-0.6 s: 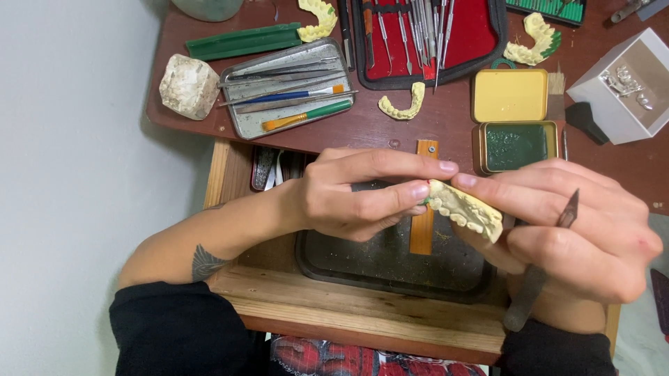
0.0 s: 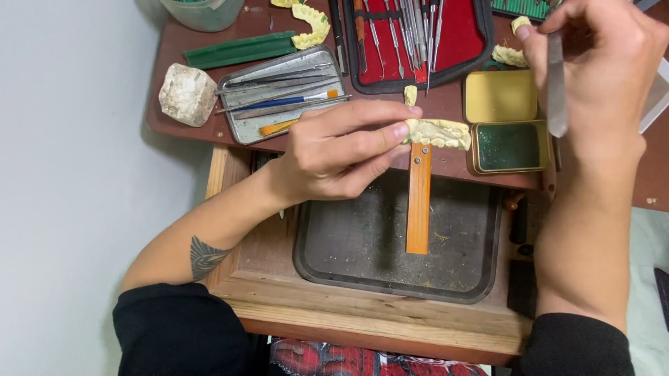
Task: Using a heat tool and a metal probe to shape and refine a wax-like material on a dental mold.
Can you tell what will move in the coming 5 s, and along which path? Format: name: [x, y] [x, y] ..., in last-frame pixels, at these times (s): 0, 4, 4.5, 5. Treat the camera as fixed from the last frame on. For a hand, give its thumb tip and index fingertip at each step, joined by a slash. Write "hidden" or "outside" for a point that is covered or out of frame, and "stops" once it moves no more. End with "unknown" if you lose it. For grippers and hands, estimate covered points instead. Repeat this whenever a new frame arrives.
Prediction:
yellow dental mold with a green wax tooth: [434, 133] [457, 182] [448, 140] [448, 142]
flat metal scalpel: [556, 81] [503, 108] stops
left hand: [406, 151]/[409, 134] [420, 192]/[420, 177] [419, 152]/[419, 141] [421, 157]/[424, 146]

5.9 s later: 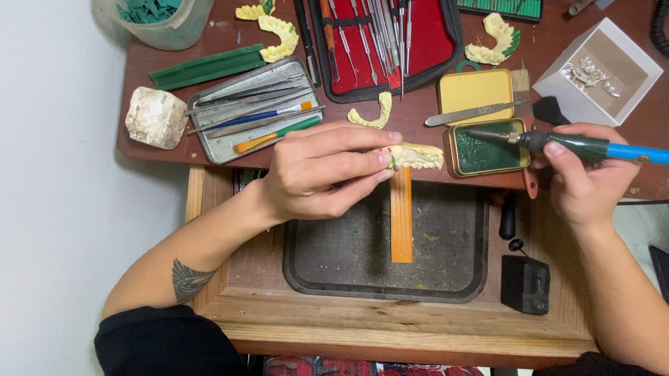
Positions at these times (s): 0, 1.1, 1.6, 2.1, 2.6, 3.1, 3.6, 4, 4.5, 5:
yellow dental mold with a green wax tooth: [414, 156] [426, 207] [423, 193] stops
soldering iron with green and blue handle: [573, 145] [571, 227] [559, 228] [551, 236] [548, 237] stops
left hand: [389, 171]/[390, 162] [393, 220]/[393, 204] [383, 220]/[386, 208] stops
right hand: [550, 141]/[561, 134] [590, 256]/[603, 209] [588, 260]/[600, 216] [579, 271]/[596, 235] [574, 273]/[590, 236] [572, 269]/[587, 235] [571, 265]/[590, 235] [572, 271]/[588, 233] stops

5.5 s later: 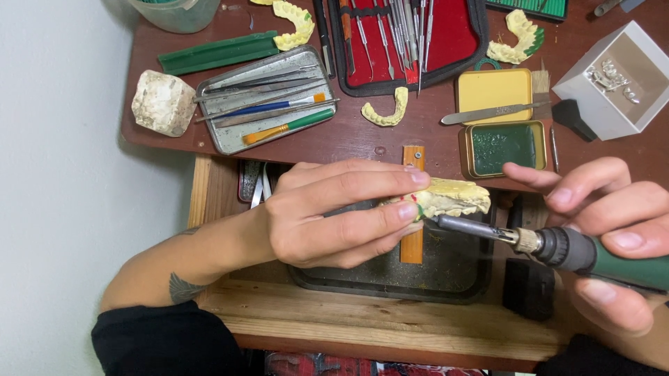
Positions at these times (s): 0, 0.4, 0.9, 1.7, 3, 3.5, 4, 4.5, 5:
yellow dental mold with a green wax tooth: [451, 197] [449, 197] [450, 197] [451, 239] [426, 268] [426, 241] [393, 131] [378, 133] [362, 133]
soldering iron with green and blue handle: [569, 250] [571, 248] [574, 247] [599, 267] [592, 260] [615, 231] [603, 157] [594, 154] [594, 155]
left hand: [409, 223]/[411, 208] [410, 224]/[409, 207] [411, 224]/[409, 207] [409, 236]/[412, 218] [399, 240]/[414, 216] [400, 210]/[413, 190] [373, 106]/[381, 94] [372, 110]/[368, 76] [393, 158]/[389, 80]
right hand: [595, 284]/[620, 247] [598, 285]/[621, 249] [599, 284]/[625, 249] [619, 297]/[657, 263] [613, 295]/[643, 253] [636, 268]/[643, 222] [596, 166]/[618, 150] [572, 155]/[594, 144] [572, 156]/[592, 145]

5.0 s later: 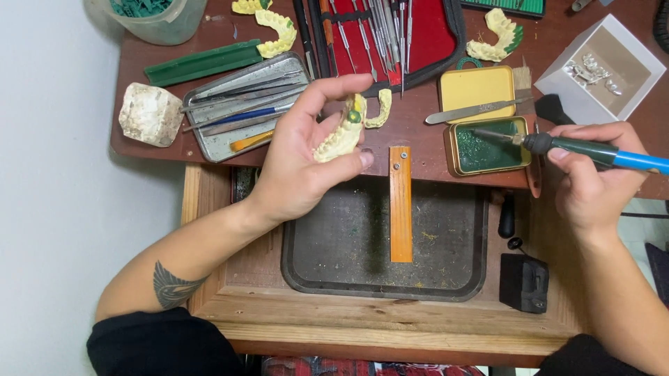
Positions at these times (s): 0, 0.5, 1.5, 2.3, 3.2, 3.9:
yellow dental mold with a green wax tooth: [342, 136] [361, 172] [361, 224] [368, 229] stops
soldering iron with green and blue handle: [577, 148] [587, 149] [571, 233] [563, 236] [556, 233] [554, 232]
left hand: [373, 159]/[365, 82] [394, 196]/[380, 153] [401, 235]/[392, 202] [401, 252]/[391, 208] stops
right hand: [556, 150]/[575, 138] [587, 156]/[606, 142] [591, 272]/[608, 220] [587, 279]/[599, 224] [578, 271]/[594, 221] [578, 268]/[595, 221]

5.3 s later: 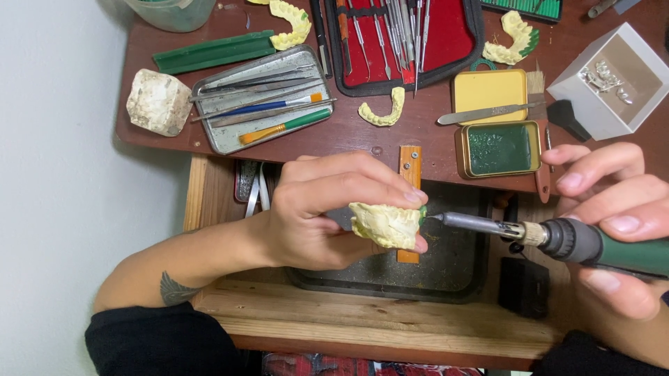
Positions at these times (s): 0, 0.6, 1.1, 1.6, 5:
yellow dental mold with a green wax tooth: [388, 225] [388, 224] [387, 224] [383, 227] [386, 191]
soldering iron with green and blue handle: [574, 239] [571, 239] [572, 239] [602, 237] hidden
left hand: [420, 255]/[412, 208] [420, 254]/[412, 208] [421, 255]/[412, 208] [419, 241]/[413, 205] [423, 212]/[418, 178]
right hand: [595, 277]/[620, 230] [589, 278]/[616, 232] [590, 275]/[616, 230] [620, 279]/[647, 228] unknown

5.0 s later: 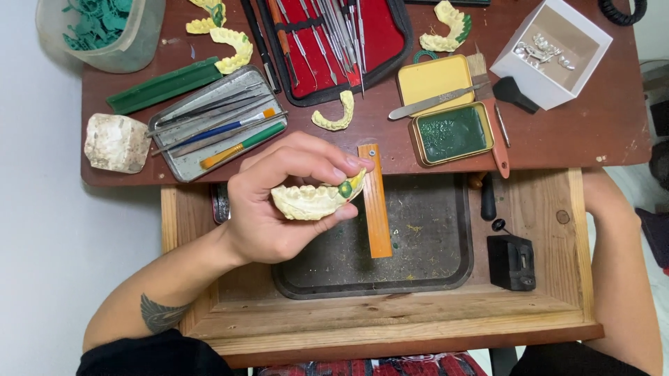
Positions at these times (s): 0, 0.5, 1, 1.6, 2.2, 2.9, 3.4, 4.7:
yellow dental mold with a green wax tooth: [316, 200] [308, 191] [303, 188] [288, 206] [288, 221] [298, 232] [297, 250] [316, 242]
flat metal scalpel: [436, 100] [436, 100] [436, 100] [425, 101] [505, 232] [434, 262] [419, 272] [426, 279]
left hand: [356, 214]/[342, 182] [347, 206]/[330, 174] [338, 205]/[325, 179] [331, 217]/[309, 194] [330, 223]/[305, 208] [342, 237]/[318, 220] [340, 239]/[315, 226] [357, 243]/[318, 207]

